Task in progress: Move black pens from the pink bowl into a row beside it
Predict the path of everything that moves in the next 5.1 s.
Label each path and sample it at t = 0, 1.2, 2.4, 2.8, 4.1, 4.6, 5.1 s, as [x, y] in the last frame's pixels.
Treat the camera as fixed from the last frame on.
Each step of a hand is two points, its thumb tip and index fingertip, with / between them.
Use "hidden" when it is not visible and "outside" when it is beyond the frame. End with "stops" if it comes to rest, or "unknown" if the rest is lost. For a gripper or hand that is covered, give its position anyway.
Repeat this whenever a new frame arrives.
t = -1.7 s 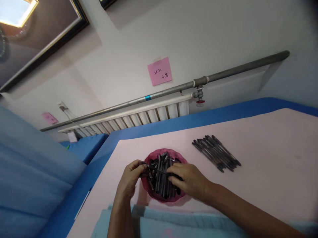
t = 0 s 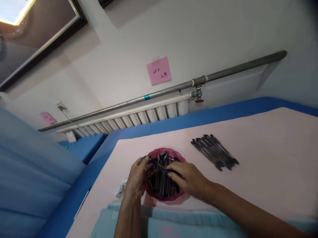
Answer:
black pen: [164, 168] [166, 167] [169, 153] [168, 156] [233, 154] [223, 151] [223, 151]
left hand: [150, 157]/[150, 159] [148, 166]/[148, 165] [148, 162]/[150, 159] [150, 163]/[153, 159] [150, 163]/[153, 163] [166, 176]/[164, 175] [153, 168]/[154, 172]
right hand: [170, 172]/[167, 173] [170, 171]/[166, 171] [177, 155]/[172, 154] [180, 155]/[173, 153] [235, 152]/[232, 155] [206, 157]/[201, 155] [184, 166]/[178, 166]

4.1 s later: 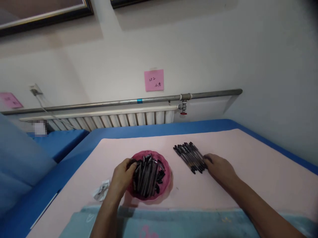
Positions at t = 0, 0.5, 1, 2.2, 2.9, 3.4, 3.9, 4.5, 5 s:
black pen with translucent barrel: hidden hidden [140, 166] [135, 161] [135, 162] [135, 162] [140, 163] [146, 166] [149, 166]
thin black ink refill: hidden hidden hidden hidden hidden [152, 155] [149, 146] [165, 137] [165, 139]
left hand: [137, 162]/[139, 163] [149, 176]/[147, 175] [139, 167]/[139, 171] [135, 158]/[134, 162] [135, 159]/[135, 163] [136, 162]/[137, 159] [141, 165]/[142, 163] [144, 171]/[146, 167] [146, 173]/[149, 168]
right hand: [206, 157]/[204, 161] [186, 160]/[182, 158] [168, 166]/[162, 166] [151, 177]/[148, 179] [150, 179]/[147, 180] [152, 157]/[150, 157] [157, 151]/[153, 148] [160, 146]/[162, 140] [160, 145]/[163, 142]

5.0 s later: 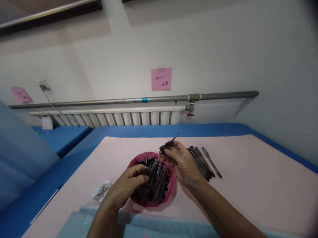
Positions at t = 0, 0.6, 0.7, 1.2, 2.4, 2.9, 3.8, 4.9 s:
black pen with translucent barrel: [152, 171] [152, 171] [152, 171] [152, 163] [145, 166] [144, 164] [132, 157] [134, 160]
thin black ink refill: [171, 142] [170, 144] [170, 144] [156, 148] hidden hidden hidden hidden
left hand: [148, 178]/[152, 173] [150, 178]/[153, 170] [150, 178]/[153, 170] [150, 173]/[151, 166] [147, 169]/[148, 163] [146, 167]/[146, 163] [135, 158]/[132, 157] [138, 158]/[134, 158]
right hand: [165, 149]/[169, 145] [166, 148]/[170, 145] [166, 149]/[169, 145] [159, 156]/[154, 155] [164, 177]/[164, 183] [165, 168]/[162, 173] [155, 162]/[156, 161] [152, 167]/[149, 167]

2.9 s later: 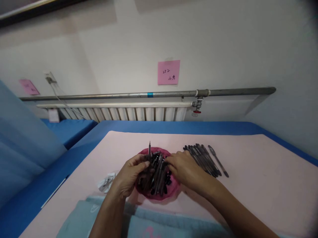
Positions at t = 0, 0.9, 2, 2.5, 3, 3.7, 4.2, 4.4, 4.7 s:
black pen with translucent barrel: [149, 159] [138, 152] [140, 154] [141, 155] [143, 157] [163, 150] [162, 153] stops
left hand: [151, 162]/[151, 158] [141, 153]/[137, 152] [143, 153]/[140, 152] [144, 154]/[140, 153] [147, 156]/[144, 156] [136, 167]/[139, 163] [135, 163]/[139, 159] [140, 160]/[142, 154] [142, 162]/[143, 157]
right hand: [170, 164]/[167, 169] [161, 157]/[162, 156] [158, 163]/[154, 162] [158, 164]/[155, 163] [156, 168]/[155, 165] [164, 156]/[162, 159] stops

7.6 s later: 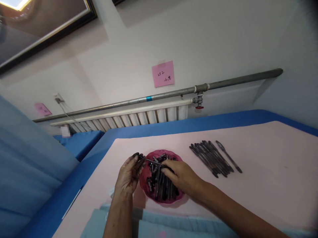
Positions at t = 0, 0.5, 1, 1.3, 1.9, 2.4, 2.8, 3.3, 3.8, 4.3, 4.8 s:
black pen with translucent barrel: [159, 165] [160, 165] [161, 167] [161, 167] [161, 168] [164, 161] [184, 167] [183, 160] [177, 165] stops
left hand: [138, 157]/[137, 154] [141, 157]/[140, 155] [148, 159]/[146, 159] [151, 159]/[150, 160] [154, 162]/[153, 164] [146, 172]/[148, 172] [152, 165]/[153, 166] [143, 160]/[146, 156] [144, 171]/[147, 165] [142, 173]/[143, 168] [143, 173]/[144, 167]
right hand: [163, 169]/[161, 171] [163, 169]/[162, 172] [162, 170]/[162, 175] [163, 171]/[162, 176] [163, 172]/[163, 178] [169, 166]/[165, 168] [185, 171]/[180, 172] [186, 165]/[182, 165] [181, 167]/[176, 167] stops

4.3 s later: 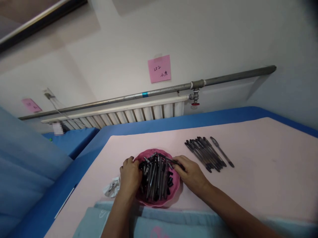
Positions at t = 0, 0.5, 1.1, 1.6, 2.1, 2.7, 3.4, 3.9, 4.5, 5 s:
black pen with translucent barrel: [173, 161] [173, 161] [164, 163] [164, 164] [163, 166] [161, 167] [159, 168] [159, 168] [160, 170] [161, 175]
left hand: [138, 169]/[139, 165] [139, 169]/[140, 164] [147, 160]/[148, 156] [147, 163]/[149, 160] [149, 166]/[151, 162] [148, 162]/[146, 155] [148, 157]/[146, 166] [149, 161]/[147, 167] [149, 165]/[147, 168] [147, 171]/[147, 169]
right hand: [175, 165]/[170, 163] [175, 164]/[170, 164] [173, 167]/[166, 162] [173, 167]/[167, 163] [172, 168]/[167, 165] [168, 173]/[167, 175] [169, 172]/[165, 172] [169, 172]/[165, 172] [169, 173]/[165, 175] [169, 180]/[166, 186]

